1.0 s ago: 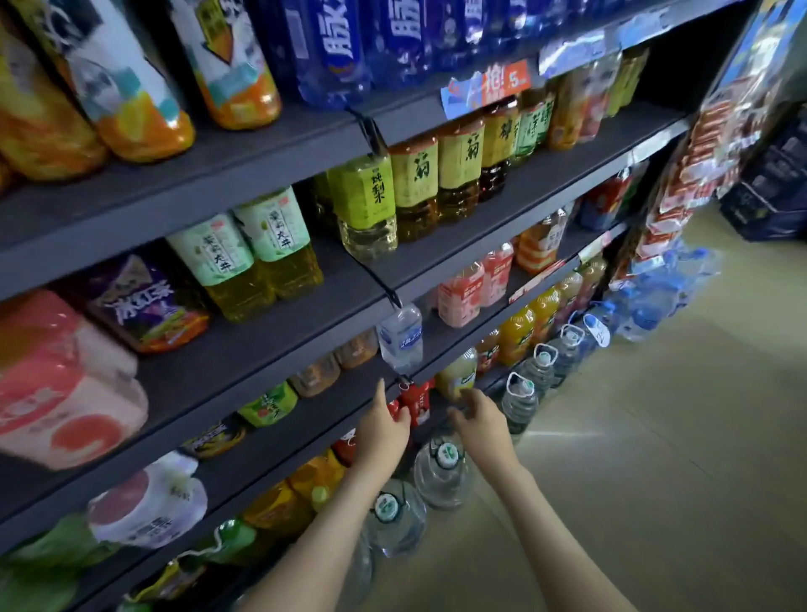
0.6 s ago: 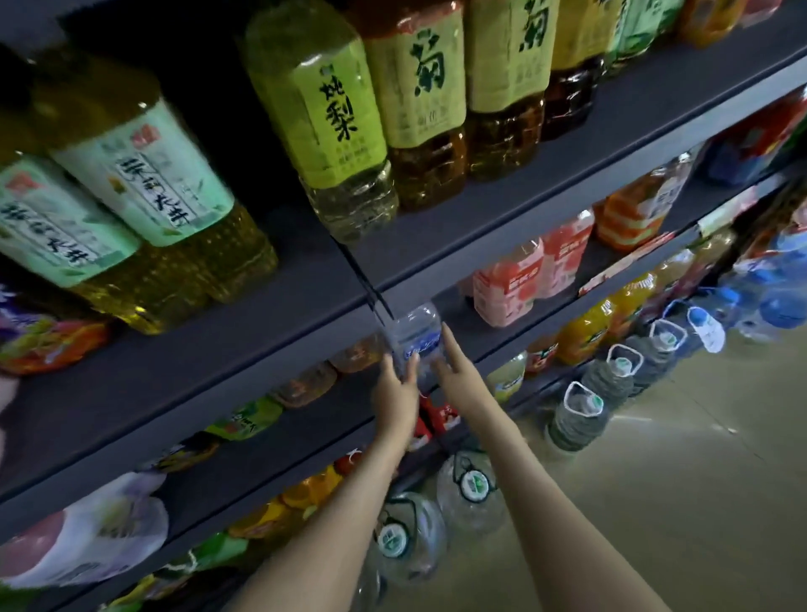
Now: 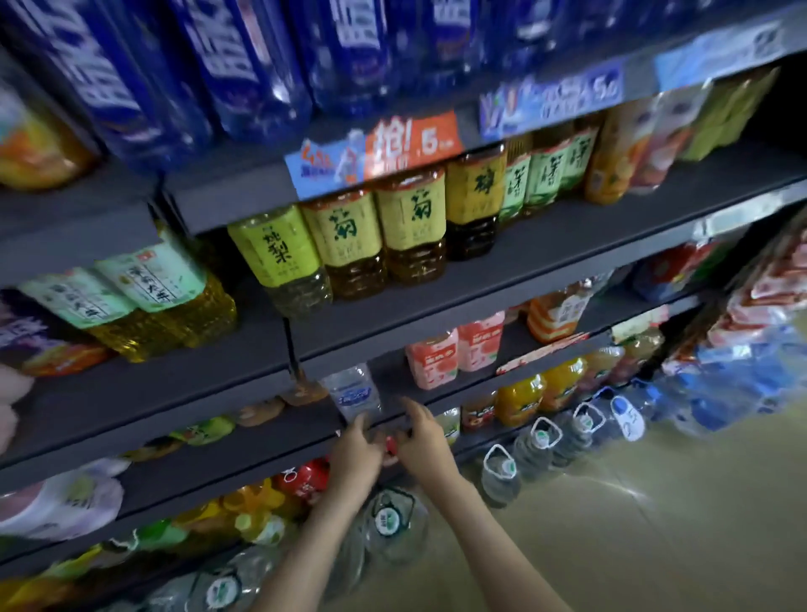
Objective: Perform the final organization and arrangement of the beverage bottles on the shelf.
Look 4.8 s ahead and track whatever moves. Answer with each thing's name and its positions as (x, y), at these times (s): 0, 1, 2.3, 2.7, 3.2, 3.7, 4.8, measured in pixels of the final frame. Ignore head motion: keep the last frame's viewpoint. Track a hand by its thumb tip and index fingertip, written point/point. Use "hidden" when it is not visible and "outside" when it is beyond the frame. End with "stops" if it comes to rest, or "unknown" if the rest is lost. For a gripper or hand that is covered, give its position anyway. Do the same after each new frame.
orange juice bottle with white label: (620, 149) (620, 149) (606, 156) (670, 143) (688, 133) (688, 133) hidden
pink peach juice bottle: (666, 136) (666, 136) (639, 151) (713, 126) hidden hidden hidden
left hand: (379, 421)/(374, 406) (465, 255)/(495, 193) (630, 176)/(588, 159) (703, 160)/(662, 133) outside (544, 26)/outside outside
right hand: (401, 430)/(400, 397) (496, 230)/(498, 207) (639, 176)/(653, 154) (707, 166)/(706, 135) outside outside outside

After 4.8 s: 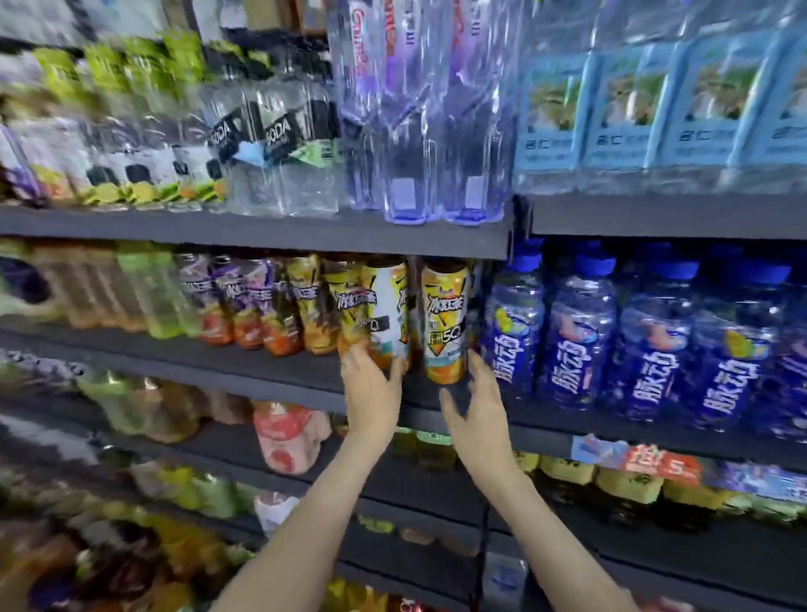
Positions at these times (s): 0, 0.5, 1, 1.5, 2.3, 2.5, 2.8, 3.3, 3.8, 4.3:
white and yellow iced tea bottle: (386, 315) (400, 316) (395, 315) (393, 315) (406, 314) (404, 313) (393, 311) stops
left hand: (397, 351)/(362, 343) (393, 348)/(377, 322) (381, 351)/(374, 325) (380, 341)/(363, 326) (358, 336)/(350, 323) (350, 333)/(339, 310) (320, 347)/(302, 297) (324, 345)/(322, 294) (306, 352)/(298, 304) (271, 352)/(265, 307)
right hand: (442, 388)/(469, 345) (430, 351)/(467, 331) (435, 351)/(466, 327) (423, 358)/(464, 327) (387, 346)/(424, 330) (384, 351)/(418, 330) (346, 353)/(372, 317) (335, 348)/(335, 298) (340, 362)/(335, 307) (311, 369)/(306, 319)

